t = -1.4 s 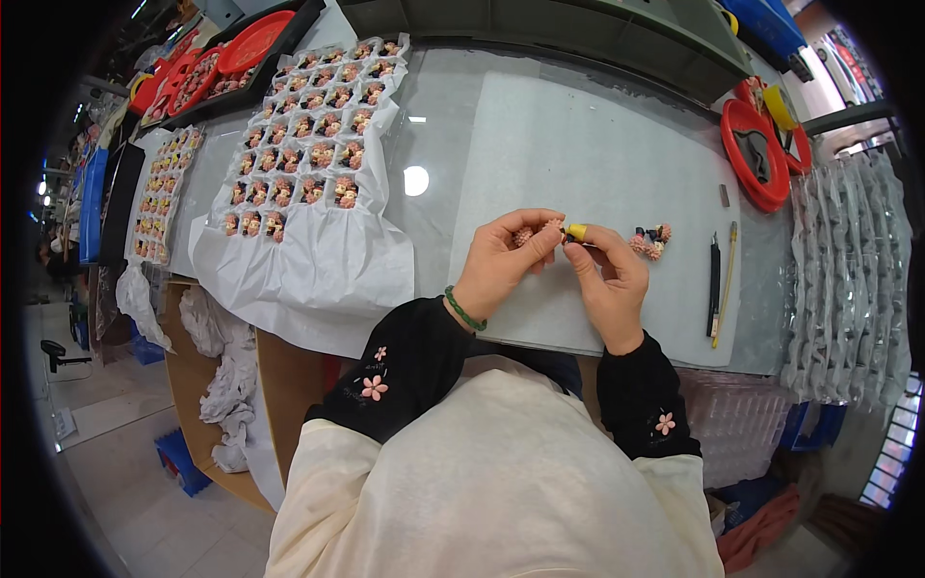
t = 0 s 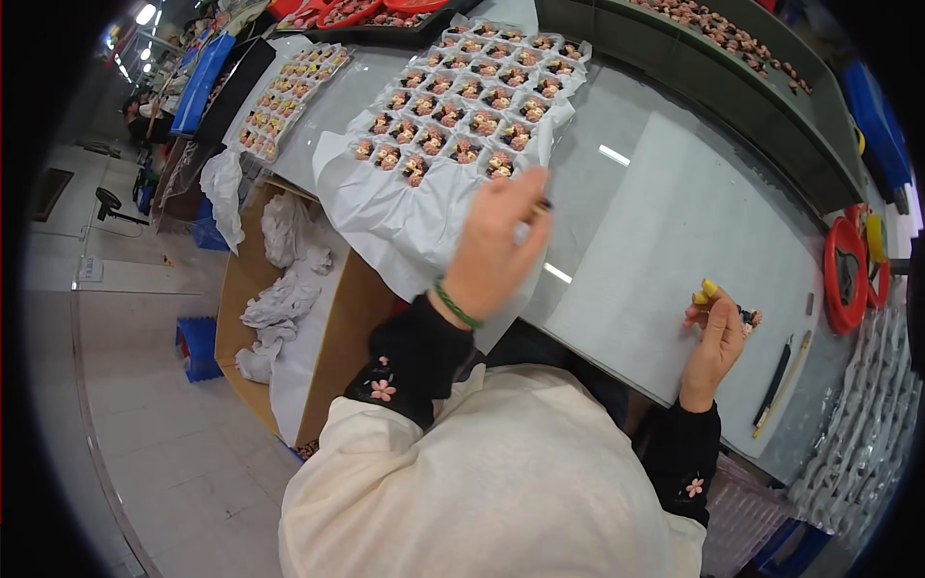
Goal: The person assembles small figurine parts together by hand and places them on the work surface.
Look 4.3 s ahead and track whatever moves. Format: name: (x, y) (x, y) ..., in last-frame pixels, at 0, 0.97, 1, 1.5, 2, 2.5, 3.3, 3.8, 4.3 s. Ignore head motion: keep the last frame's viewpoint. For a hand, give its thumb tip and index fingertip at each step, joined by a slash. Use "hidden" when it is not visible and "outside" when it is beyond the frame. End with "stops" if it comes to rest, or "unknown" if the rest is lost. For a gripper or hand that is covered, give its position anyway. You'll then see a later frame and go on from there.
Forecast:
pink and black figurine: (541, 207) (448, 182) stops
pink and black figurine: hidden hidden hidden (676, 297) (682, 293) (670, 285) (650, 272) stops
pink and black figurine: (752, 316) (752, 316) (752, 316) (752, 316) (752, 316) (752, 310) (681, 286) stops
left hand: (540, 222)/(545, 180) (564, 227)/(566, 185) (592, 247)/(601, 210) (676, 287)/(680, 279) (678, 288)/(690, 274) (665, 265)/(677, 265) (671, 279)/(677, 270) (671, 275)/(682, 264) (678, 288)/(686, 271)
right hand: (725, 301)/(704, 285) (728, 324)/(739, 303) (728, 324)/(739, 302) (682, 306)/(698, 279) (675, 310)/(700, 291) (737, 304)/(760, 296) (678, 303)/(706, 277) (689, 303)/(720, 279) (686, 306)/(717, 280)

